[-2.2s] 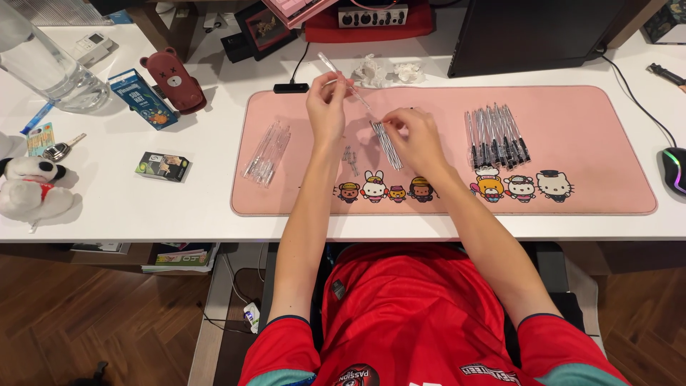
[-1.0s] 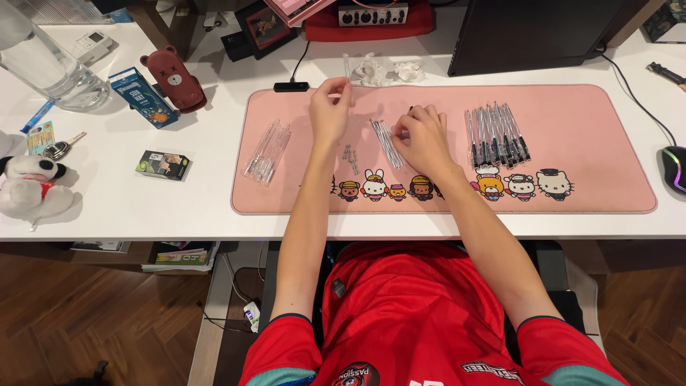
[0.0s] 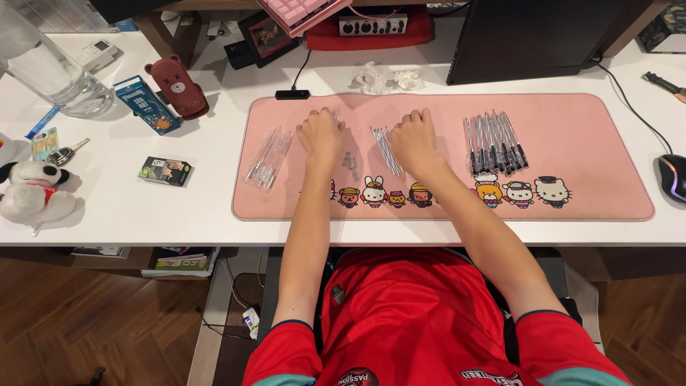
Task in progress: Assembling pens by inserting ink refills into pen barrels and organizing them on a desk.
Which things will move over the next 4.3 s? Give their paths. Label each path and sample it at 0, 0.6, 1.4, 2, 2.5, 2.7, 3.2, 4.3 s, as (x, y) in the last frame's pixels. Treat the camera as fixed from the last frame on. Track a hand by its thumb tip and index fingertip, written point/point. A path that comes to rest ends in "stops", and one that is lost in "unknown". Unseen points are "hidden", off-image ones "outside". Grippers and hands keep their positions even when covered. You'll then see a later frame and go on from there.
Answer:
thin ink refill: hidden (389, 108) (367, 92) (394, 88) (409, 100) (409, 101) (405, 106) (408, 113)
small crumpled white tissue: (407, 79) (407, 79) (405, 84) (399, 103) (397, 103) (398, 106) (405, 104) (423, 92)
left hand: (339, 126)/(329, 123) (389, 108)/(395, 112) (369, 100)/(372, 106) (393, 105)/(390, 99) (399, 116)/(397, 112) (399, 119)/(393, 108) stops
right hand: (400, 138)/(404, 137) (389, 95)/(392, 100) (403, 85)/(404, 80) (398, 92)/(397, 89) (399, 107)/(401, 102) (399, 107)/(400, 103) (410, 97)/(409, 103) (426, 90)/(424, 91)

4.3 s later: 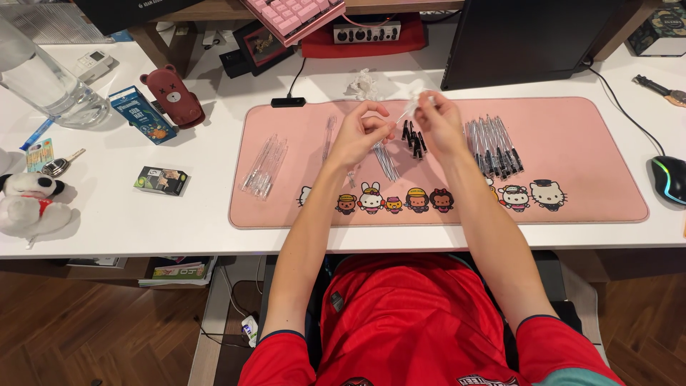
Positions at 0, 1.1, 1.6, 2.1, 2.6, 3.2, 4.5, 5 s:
thin ink refill: (403, 117) (393, 124) (379, 108) (381, 110) (372, 102) (393, 110) (403, 117) (356, 97)
small crumpled white tissue: (417, 96) (389, 130) (388, 135) (389, 137) (389, 136) (399, 108) (414, 103) (410, 92)
left hand: (394, 128)/(389, 114) (382, 106)/(392, 105) (378, 102)/(382, 100) (382, 107)/(384, 105) (372, 99)/(377, 97) (398, 115)/(393, 109) (398, 124)/(397, 120) (356, 101)/(355, 93)
right hand: (421, 95)/(418, 95) (393, 121)/(390, 127) (388, 126)/(386, 135) (387, 127)/(386, 138) (389, 126)/(386, 136) (405, 104)/(397, 106) (419, 97)/(415, 97) (400, 96)/(405, 90)

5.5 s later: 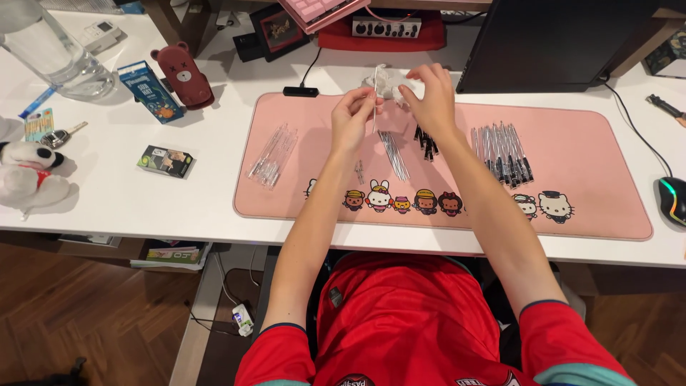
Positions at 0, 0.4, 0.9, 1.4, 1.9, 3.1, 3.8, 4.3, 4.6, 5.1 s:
clear pen barrel: (340, 131) (340, 131) (347, 120) (352, 111) (398, 126) (399, 135) (401, 132) (398, 129) (376, 123) (347, 122)
thin ink refill: (375, 99) (395, 104) (455, 91) (459, 95) (449, 97) (424, 113) (402, 128) (395, 129) (374, 123) (346, 122)
left hand: (374, 95)/(374, 91) (400, 108)/(398, 102) (342, 102)/(336, 102) (352, 112)/(348, 109) (407, 118)/(412, 110) (411, 128)/(416, 120) (412, 120)/(416, 113) (406, 117)/(409, 108) (380, 100)/(384, 91) (345, 120)/(339, 114)
right hand: (402, 88)/(409, 80) (401, 111)/(395, 105) (449, 92)/(440, 87) (467, 87)/(468, 91) (456, 89)/(479, 63) (436, 96)/(440, 86) (428, 99)/(417, 100) (414, 111)/(409, 93) (415, 109)/(409, 96) (438, 118)/(441, 115)

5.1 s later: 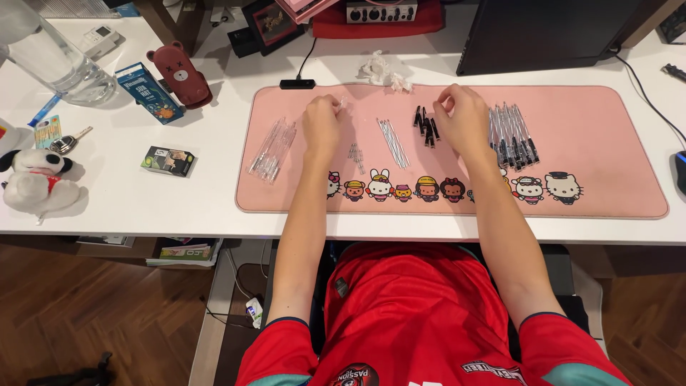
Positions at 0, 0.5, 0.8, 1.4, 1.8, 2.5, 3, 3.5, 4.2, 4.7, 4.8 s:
clear pen barrel: (344, 116) (342, 116) (340, 120) (336, 129) stops
thin ink refill: (344, 116) (342, 116) (340, 120) (336, 128) stops
small crumpled white tissue: (399, 80) (399, 80) (399, 80) (399, 80) (398, 77) (401, 86) (406, 99) (408, 98) (422, 88) stops
black pen cap: hidden hidden hidden (404, 97) (376, 84) (386, 84) (402, 98) (401, 98) (410, 97) (409, 100) (405, 101)
left hand: (343, 114)/(336, 108) (344, 110)/(332, 111) (359, 89)/(358, 96) (402, 108)/(399, 111) (372, 98)/(369, 107) (384, 98)/(384, 105) (400, 113)/(395, 118) (402, 115)/(395, 116) (399, 108)/(403, 116) (398, 109)/(402, 118) (394, 105)/(399, 117)
right hand: (438, 106)/(440, 103) (439, 122)/(444, 124) (448, 116)/(453, 120) (409, 90)/(404, 84) (400, 89)/(404, 61) (397, 93)/(396, 78) (397, 101)/(398, 99) (402, 97)/(399, 97) (417, 88)/(414, 83) (415, 90)/(412, 90) (415, 92)/(412, 93)

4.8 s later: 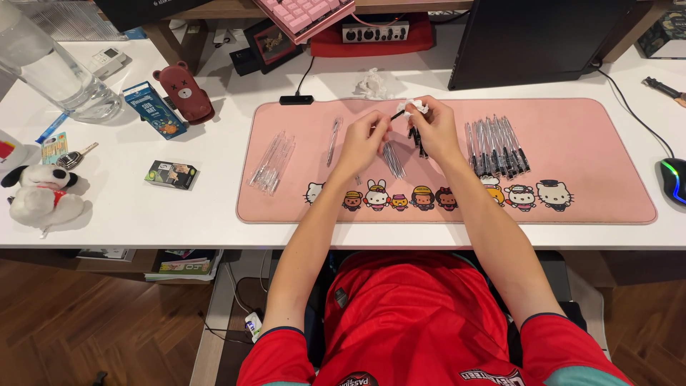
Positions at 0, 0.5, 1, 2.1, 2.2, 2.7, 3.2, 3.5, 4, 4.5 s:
black pen cap: (398, 115) (394, 116) (395, 114) (389, 110) (394, 113) (391, 127) (393, 123) (394, 121) (397, 116) (396, 115)
left hand: (387, 119)/(392, 131) (384, 114)/(387, 134) (392, 120)/(388, 112) (384, 115)/(384, 101) (390, 119)/(385, 106) (392, 117)/(385, 117) (391, 121)/(383, 117) (393, 123)/(380, 117) (392, 115)/(400, 133) (394, 122)/(393, 126)

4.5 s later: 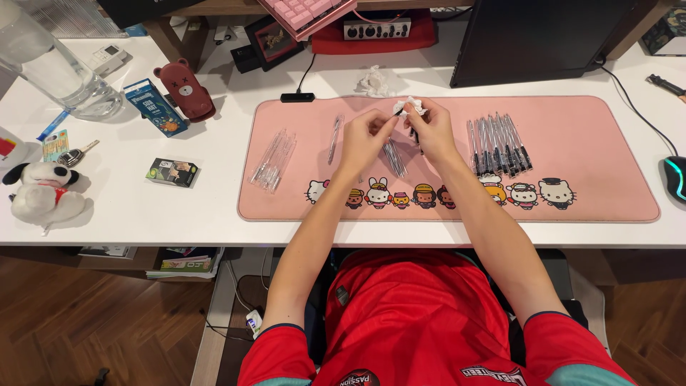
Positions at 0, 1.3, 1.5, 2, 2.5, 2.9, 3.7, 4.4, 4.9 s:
clear pen barrel: (333, 139) (333, 139) (333, 139) (333, 139) (333, 139) (337, 118) (377, 125) (384, 132) (384, 130)
thin ink refill: (333, 139) (333, 139) (333, 139) (333, 139) (333, 139) (346, 135) (377, 125) (384, 132) (384, 130)
small crumpled white tissue: (409, 107) (412, 104) (418, 92) (400, 87) (402, 82) stops
black pen cap: (399, 113) (401, 111) (389, 101) (375, 95) (387, 105) (409, 102) (417, 99) stops
left hand: (396, 119)/(395, 124) (394, 117)/(397, 124) (381, 107)/(388, 117) (368, 101)/(376, 112) (381, 108)/(388, 117) (335, 106)/(337, 101) (383, 119)/(384, 114) (390, 129)/(393, 124) (389, 126)/(391, 126)
right hand: (405, 105)/(402, 104) (407, 101)/(407, 99) (414, 89)/(413, 85) (401, 88)/(411, 72) (394, 98)/(389, 92) (419, 93)/(419, 84) (429, 89)/(432, 84) stops

